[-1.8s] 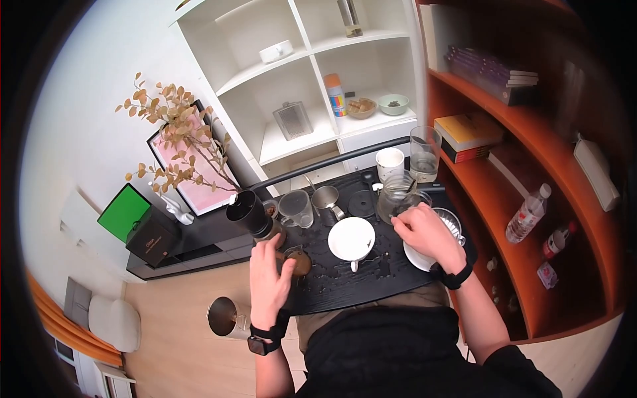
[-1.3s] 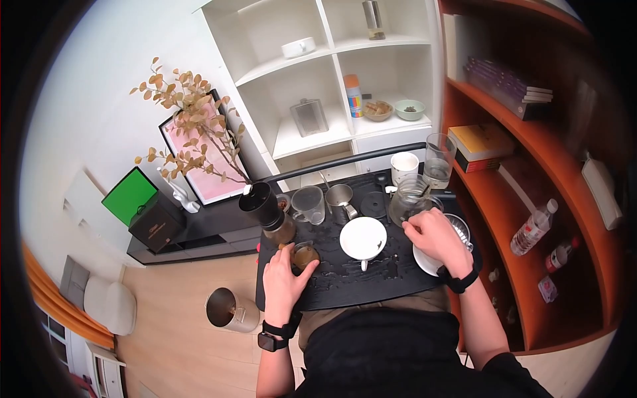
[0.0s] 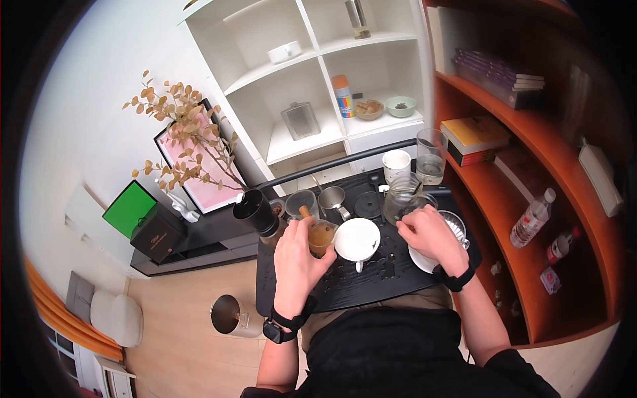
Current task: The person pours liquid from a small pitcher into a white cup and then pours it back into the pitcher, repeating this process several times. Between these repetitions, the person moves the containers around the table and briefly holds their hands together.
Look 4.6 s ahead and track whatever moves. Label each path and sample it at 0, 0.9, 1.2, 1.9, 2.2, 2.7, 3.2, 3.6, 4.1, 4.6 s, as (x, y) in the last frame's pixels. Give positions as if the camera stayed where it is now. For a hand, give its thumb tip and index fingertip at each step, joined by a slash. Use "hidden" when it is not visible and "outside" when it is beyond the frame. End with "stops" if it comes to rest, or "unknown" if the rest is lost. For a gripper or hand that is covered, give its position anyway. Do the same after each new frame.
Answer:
small glass pitcher with wooden handle: (320, 236) (331, 233) (335, 234) (337, 225) (344, 221) (348, 222) (323, 233) (313, 249) (323, 254) (323, 256)
left hand: (326, 246)/(312, 220) (331, 249)/(324, 215) (332, 249)/(327, 216) (337, 248)/(345, 214) (334, 244)/(355, 214) (334, 244)/(358, 215) (325, 250)/(321, 217) (320, 261)/(301, 238) (331, 264)/(310, 245) (345, 257)/(321, 231)

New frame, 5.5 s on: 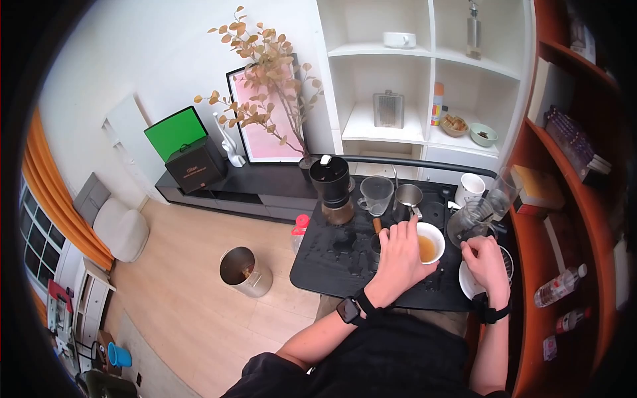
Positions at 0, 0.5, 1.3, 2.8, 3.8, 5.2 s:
white cup with handle: (423, 244) (424, 238) (361, 219) (366, 225) (374, 221) (377, 217)
left hand: (433, 262)/(415, 214) (434, 259)/(416, 207) (373, 239)/(351, 190) (366, 248)/(368, 201) (362, 245)/(384, 196) (361, 240)/(389, 188)

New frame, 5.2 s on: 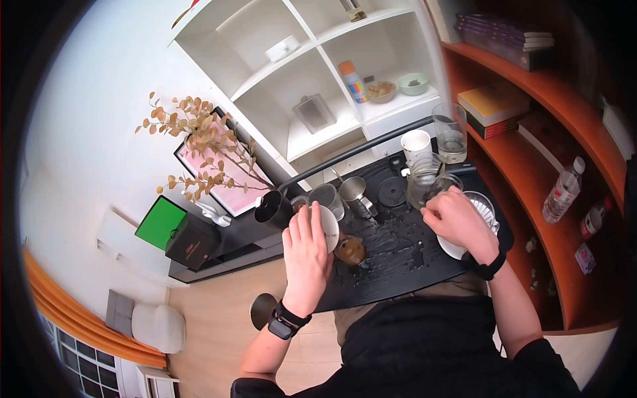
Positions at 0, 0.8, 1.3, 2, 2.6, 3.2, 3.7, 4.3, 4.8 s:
small glass pitcher with wooden handle: (349, 250) (349, 250) (349, 250) (349, 250) (348, 250) (336, 243) (350, 232) (365, 231) (365, 233)
white cup with handle: (321, 230) (352, 219) (390, 230) (386, 235) stops
left hand: (322, 255)/(313, 202) (371, 236)/(331, 194) (408, 247)/(376, 208) (325, 238)/(318, 223) (362, 260)/(336, 239) (350, 248)/(327, 231) (364, 241)/(342, 215) (378, 241)/(360, 212) (378, 245)/(361, 213)

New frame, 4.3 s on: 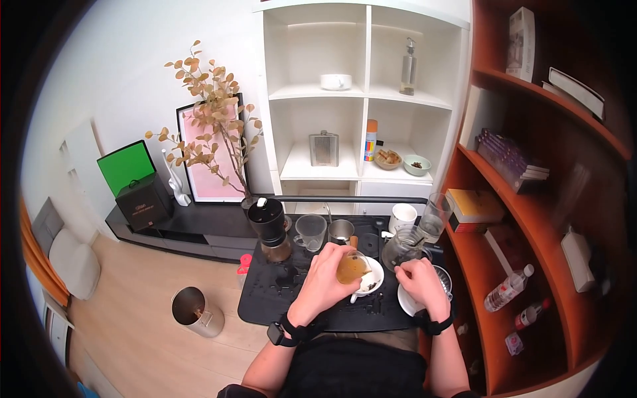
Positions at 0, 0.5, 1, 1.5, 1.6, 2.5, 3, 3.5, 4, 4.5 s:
left hand: (358, 279)/(353, 250) (356, 282)/(353, 251) (359, 282)/(360, 250) (360, 282)/(361, 250) (359, 282)/(361, 250) (358, 285)/(361, 253) (357, 284)/(357, 253) (352, 277)/(360, 247) stops

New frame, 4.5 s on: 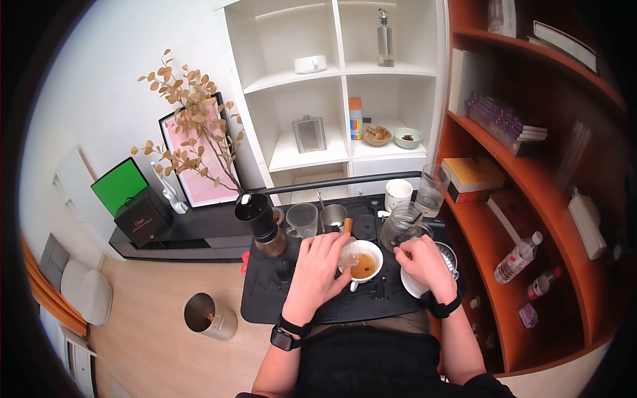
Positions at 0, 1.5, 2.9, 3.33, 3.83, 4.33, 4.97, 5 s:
small glass pitcher with wooden handle: (345, 253) (321, 268) hidden (327, 269) stops
white cup with handle: (362, 262) (362, 262) (350, 252) (307, 245) (291, 248) (294, 250) stops
left hand: (345, 266)/(348, 234) (328, 278)/(311, 255) (368, 268)/(332, 228) (327, 260)/(283, 221) (307, 263)/(273, 225) (305, 266)/(284, 227) (304, 269)/(291, 228) (304, 269)/(291, 228)

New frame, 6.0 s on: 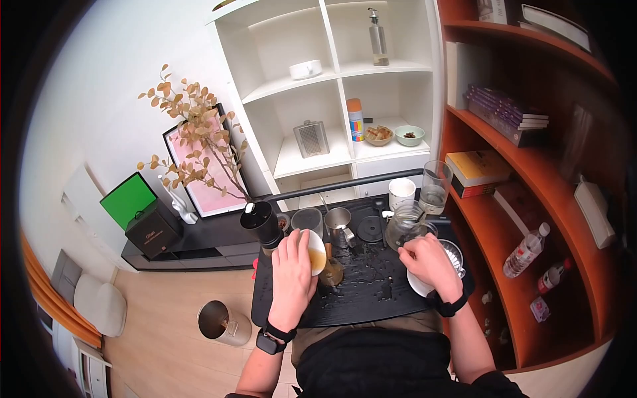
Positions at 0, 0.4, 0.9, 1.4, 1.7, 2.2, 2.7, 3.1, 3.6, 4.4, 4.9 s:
white cup with handle: (309, 253) (313, 254) (308, 253) (308, 254) (314, 251) (321, 242) (367, 250) (370, 254) stops
left hand: (310, 276)/(306, 230) (312, 274)/(316, 230) (308, 271)/(323, 229) (309, 269)/(330, 231) (313, 275)/(308, 224) (335, 260)/(301, 214) (379, 268)/(355, 225) (380, 273)/(361, 233) (379, 277)/(358, 234) (339, 283)/(320, 259) (337, 280)/(321, 259)

